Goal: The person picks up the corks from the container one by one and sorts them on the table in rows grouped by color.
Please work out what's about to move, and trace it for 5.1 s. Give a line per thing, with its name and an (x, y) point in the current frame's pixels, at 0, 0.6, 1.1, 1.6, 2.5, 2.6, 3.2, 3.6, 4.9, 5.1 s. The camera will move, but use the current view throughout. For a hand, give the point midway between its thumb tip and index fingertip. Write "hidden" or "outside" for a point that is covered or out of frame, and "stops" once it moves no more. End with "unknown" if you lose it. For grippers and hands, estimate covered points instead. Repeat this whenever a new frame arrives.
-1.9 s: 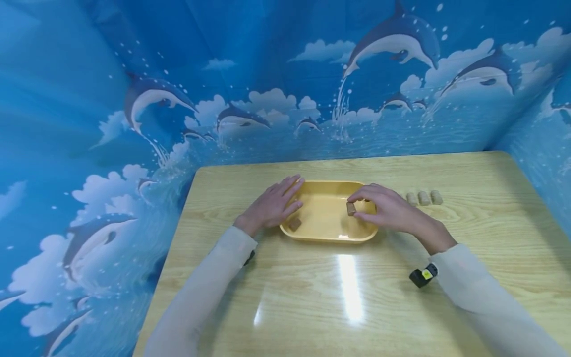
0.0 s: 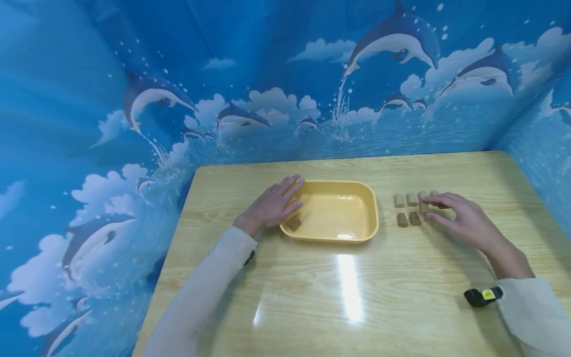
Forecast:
right hand: (425, 209) (429, 214) (429, 216) (429, 216) (404, 208) (394, 208) (355, 210) (335, 211) (294, 219) (293, 222)

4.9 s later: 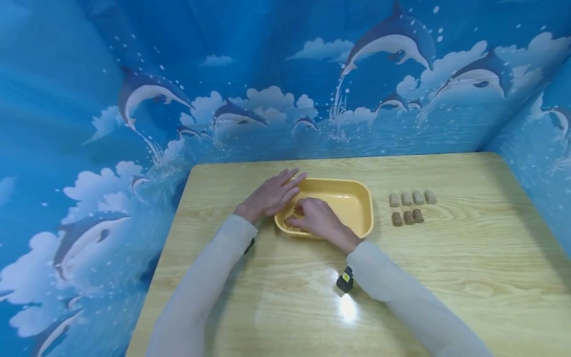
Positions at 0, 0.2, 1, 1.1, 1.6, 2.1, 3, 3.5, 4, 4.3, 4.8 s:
dark brown cork: (292, 219) (292, 218) (304, 216) (307, 215) (320, 211) (332, 207) (360, 199) (392, 199) (418, 201) (428, 204) (435, 209)
right hand: (290, 218) (289, 221) (302, 217) (305, 216) (320, 211) (331, 207) (361, 200) (393, 199) (420, 201) (429, 203) (436, 208)

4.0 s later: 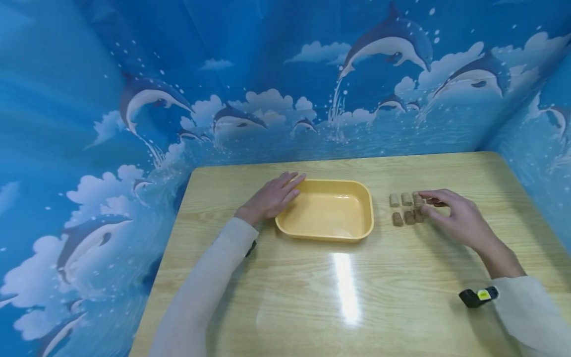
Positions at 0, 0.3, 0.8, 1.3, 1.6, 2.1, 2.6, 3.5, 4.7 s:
dark brown cork: (418, 201) (427, 204) (435, 209) (436, 213) stops
right hand: (420, 201) (428, 203) (435, 208) (438, 212) (439, 213) (438, 213) (435, 212) (423, 215) (424, 217)

